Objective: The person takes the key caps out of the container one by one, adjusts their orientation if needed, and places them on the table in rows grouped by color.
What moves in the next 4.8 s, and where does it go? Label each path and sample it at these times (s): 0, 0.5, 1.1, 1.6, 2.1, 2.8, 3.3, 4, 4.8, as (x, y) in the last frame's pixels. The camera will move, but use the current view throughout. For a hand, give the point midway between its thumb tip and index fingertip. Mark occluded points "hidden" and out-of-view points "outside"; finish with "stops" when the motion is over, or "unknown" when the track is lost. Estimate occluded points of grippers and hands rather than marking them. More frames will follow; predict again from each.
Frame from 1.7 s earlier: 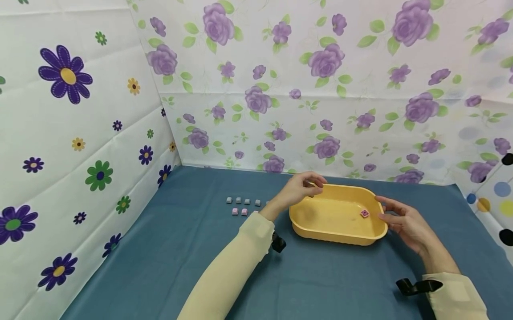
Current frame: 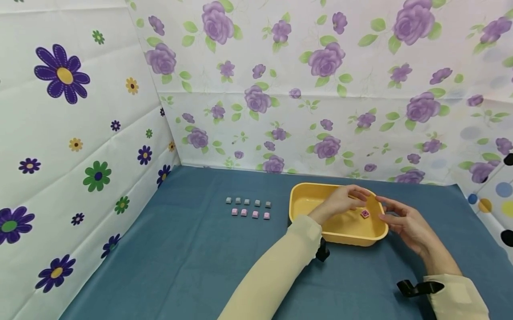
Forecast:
pink key cap: (365, 214) (364, 217) (363, 225) (366, 220) (353, 203) (341, 203) (329, 193) (298, 186) (267, 184)
left hand: (361, 200) (360, 212) (362, 224) (365, 217) (354, 200) (342, 202) (327, 192) (298, 187) (266, 183)

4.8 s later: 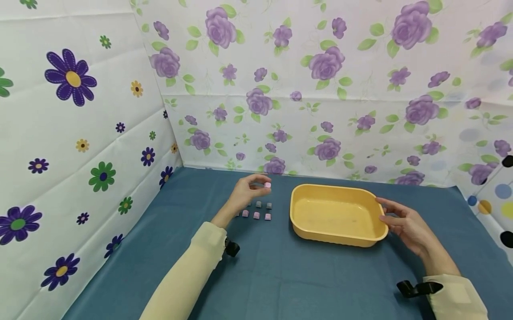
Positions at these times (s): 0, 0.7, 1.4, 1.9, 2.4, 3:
pink key cap: (268, 185) (246, 187) (232, 190) (226, 199) (227, 208) (227, 212)
left hand: (267, 184) (246, 186) (232, 189) (226, 198) (227, 206) (227, 210)

